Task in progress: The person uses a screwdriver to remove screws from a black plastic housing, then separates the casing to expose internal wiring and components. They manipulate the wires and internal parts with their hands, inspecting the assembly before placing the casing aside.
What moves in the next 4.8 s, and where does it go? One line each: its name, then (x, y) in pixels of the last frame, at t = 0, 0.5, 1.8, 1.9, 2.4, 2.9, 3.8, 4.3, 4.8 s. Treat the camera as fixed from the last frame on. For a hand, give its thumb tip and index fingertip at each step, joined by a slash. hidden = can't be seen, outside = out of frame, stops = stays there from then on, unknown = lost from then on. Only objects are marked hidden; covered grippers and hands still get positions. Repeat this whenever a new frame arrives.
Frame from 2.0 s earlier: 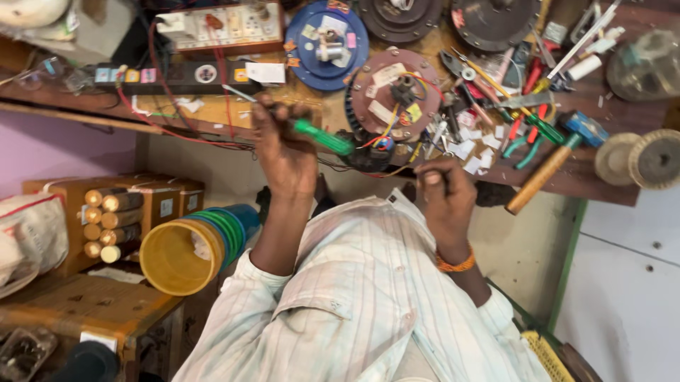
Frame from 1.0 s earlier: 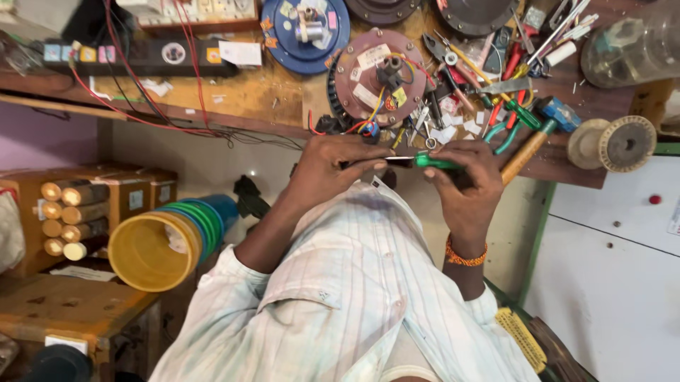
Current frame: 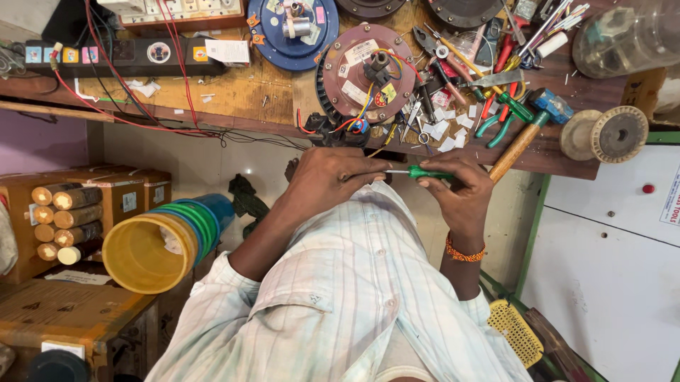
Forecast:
green-handled screwdriver: (414, 172) (406, 161) (398, 127) (398, 127) (398, 124) (395, 127) (393, 126) (400, 124) (393, 124)
left hand: (376, 180)/(388, 164) (354, 157)/(356, 128) (364, 107)/(354, 80) (364, 107)/(354, 85) (363, 106)/(352, 104) (368, 104)/(353, 105) (366, 100)/(354, 99) (369, 101)/(357, 99) (370, 105)/(357, 106)
right hand: (415, 180)/(425, 163) (414, 163)/(418, 152) (400, 133)/(401, 121) (401, 134)/(403, 122) (400, 129)/(400, 117) (403, 127)/(403, 120) (393, 131)/(388, 122) (407, 118)/(386, 120) (389, 127)/(394, 106)

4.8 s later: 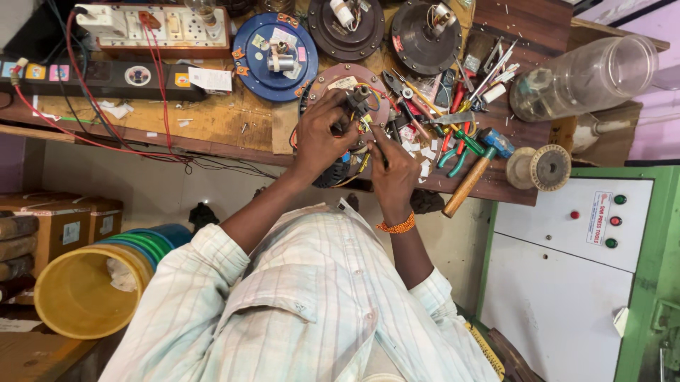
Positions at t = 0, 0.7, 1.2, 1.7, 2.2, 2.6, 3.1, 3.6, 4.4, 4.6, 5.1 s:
black plastic housing with coloured wires: (334, 173) (334, 173) (334, 173) (334, 173) (334, 173) (334, 173) hidden hidden hidden hidden (317, 175)
left hand: (356, 124)/(344, 125) (355, 123)/(345, 118) (349, 126)/(339, 124) (317, 129)/(317, 131) (354, 129)/(332, 97) (353, 125)/(342, 97) (354, 124)/(344, 96) (357, 125)/(347, 97) (355, 128)/(345, 99) (351, 131)/(339, 102) (311, 134)/(308, 110)
right hand: (371, 144)/(376, 126) (363, 148)/(374, 126) (370, 145)/(390, 125) (375, 151)/(375, 145) (372, 146)/(377, 140) (376, 143)/(368, 155) (370, 144)/(375, 129) (375, 146)/(378, 133) (375, 141)/(367, 132) (374, 147)/(378, 131) (370, 139)/(390, 114)

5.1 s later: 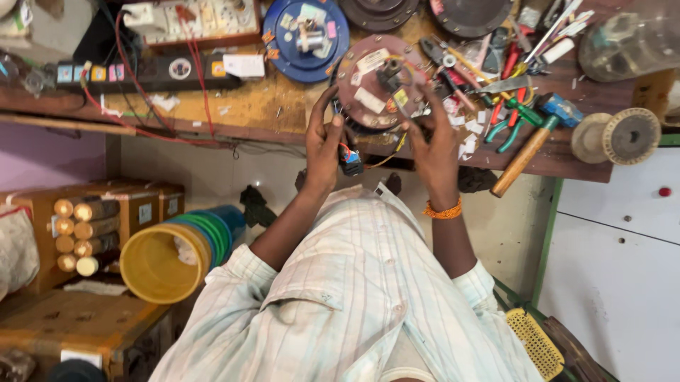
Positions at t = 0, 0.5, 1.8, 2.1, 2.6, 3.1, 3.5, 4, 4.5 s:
green-handled screwdriver: (408, 119) (400, 140) (328, 119) (314, 145) (291, 188) hidden hidden hidden (262, 161)
black plastic housing with coloured wires: (348, 157) (345, 149) (291, 124) (292, 131) (258, 166) (252, 150) (274, 151) (262, 145) (237, 152)
left hand: (340, 114)/(337, 88) (305, 110)/(321, 95) (203, 99)/(210, 79) (183, 125)/(185, 113) (206, 161)/(198, 151) (189, 143)/(203, 136) (187, 157)/(172, 120) (223, 168)/(209, 118) (223, 189)/(198, 110)
right hand: (403, 116)/(425, 86) (397, 145)/(391, 142) (312, 128)/(315, 95) (287, 142)/(311, 110) (273, 168)/(279, 159) (254, 174)/(265, 135) (263, 135)/(244, 130) (259, 139)/(243, 121) (253, 147)/(249, 135)

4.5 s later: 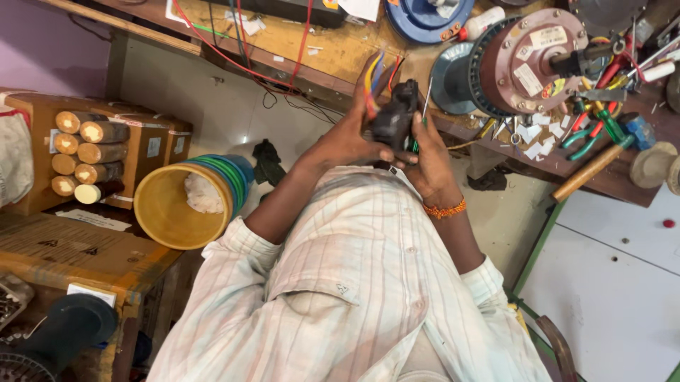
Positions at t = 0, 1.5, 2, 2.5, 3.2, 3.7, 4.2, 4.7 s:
green-handled screwdriver: (419, 133) (405, 128) (415, 141) (415, 130) (409, 128) (397, 117) (445, 111) (420, 103)
black plastic housing with coloured wires: (394, 117) (373, 92) (381, 91) (370, 77) (366, 75) (369, 77) (384, 84) (382, 88)
left hand: (395, 158)/(376, 57) (348, 94)/(376, 83) (359, 105)/(379, 83) (317, 67)/(366, 56) (313, 72)/(358, 59) (316, 64)/(355, 52) (341, 67)/(381, 64) (341, 67)/(384, 71)
right hand: (421, 115)/(406, 99) (387, 131)/(396, 110) (392, 130)/(406, 130) (401, 132)/(405, 109) (396, 128)/(402, 113) (395, 123)/(397, 110) (440, 121)/(427, 101) (419, 106)/(411, 85)

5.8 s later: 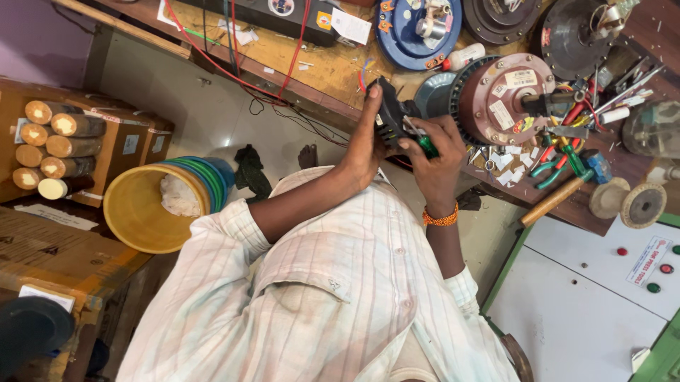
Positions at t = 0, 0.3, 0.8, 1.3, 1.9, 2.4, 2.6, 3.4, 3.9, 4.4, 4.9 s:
green-handled screwdriver: (423, 139) (450, 140) (444, 155) (426, 175) (421, 184) (411, 192) (394, 173) (406, 107) (400, 147) (391, 142) (371, 120)
black plastic housing with coloured wires: (391, 115) (397, 122) (376, 109) (392, 123) (392, 131) (382, 145) (375, 126) (375, 63) (385, 103) (365, 105) (347, 80)
left hand: (369, 94)/(394, 95) (361, 95)/(394, 99) (329, 83)/(380, 87) (356, 99)/(389, 107) (369, 111)/(398, 126) (385, 140)/(391, 140) (368, 122)/(378, 123) (369, 74)/(375, 57) (374, 102)/(387, 103) (367, 96)/(370, 97) (333, 69)/(353, 81)
right hand: (398, 140)/(413, 120) (443, 131)/(438, 133) (443, 160)/(443, 146) (411, 179)/(421, 159) (410, 191)/(419, 171) (407, 197)/(407, 188) (396, 184)/(400, 169) (404, 133)/(413, 105) (408, 169)/(407, 145) (396, 157)/(386, 136) (375, 138)/(375, 112)

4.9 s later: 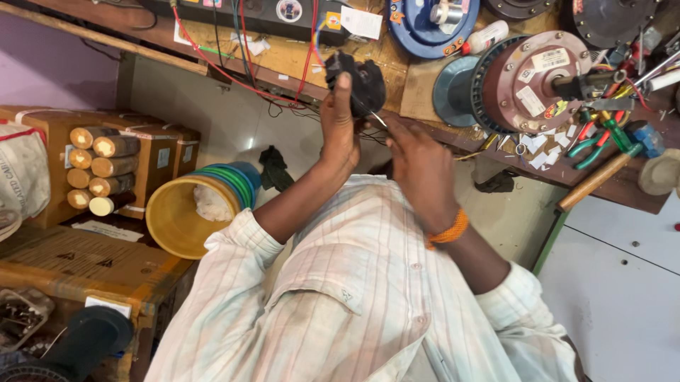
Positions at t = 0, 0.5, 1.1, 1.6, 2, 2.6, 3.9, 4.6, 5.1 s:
green-handled screwdriver: (384, 124) (381, 85) (434, 126) (417, 140) (419, 144) (428, 169) (433, 173) (445, 145) (450, 149)
black plastic housing with coloured wires: (357, 85) (351, 57) (359, 82) (373, 95) (381, 101) (373, 129) (378, 116) (400, 93) (370, 65)
left hand: (341, 77)/(363, 84) (332, 56)/(361, 64) (350, 97)/(359, 72) (380, 120)/(368, 76) (395, 135)/(387, 85) (385, 162)/(383, 113) (397, 159)/(392, 104) (424, 130)/(410, 93) (393, 86)/(371, 53)
right hand: (390, 142)/(387, 116) (391, 113)/(391, 82) (443, 132)/(430, 112) (404, 140)/(410, 120) (415, 148)/(420, 127) (417, 172)/(412, 153) (425, 173)/(419, 150) (447, 162)/(446, 136) (453, 168)/(455, 142)

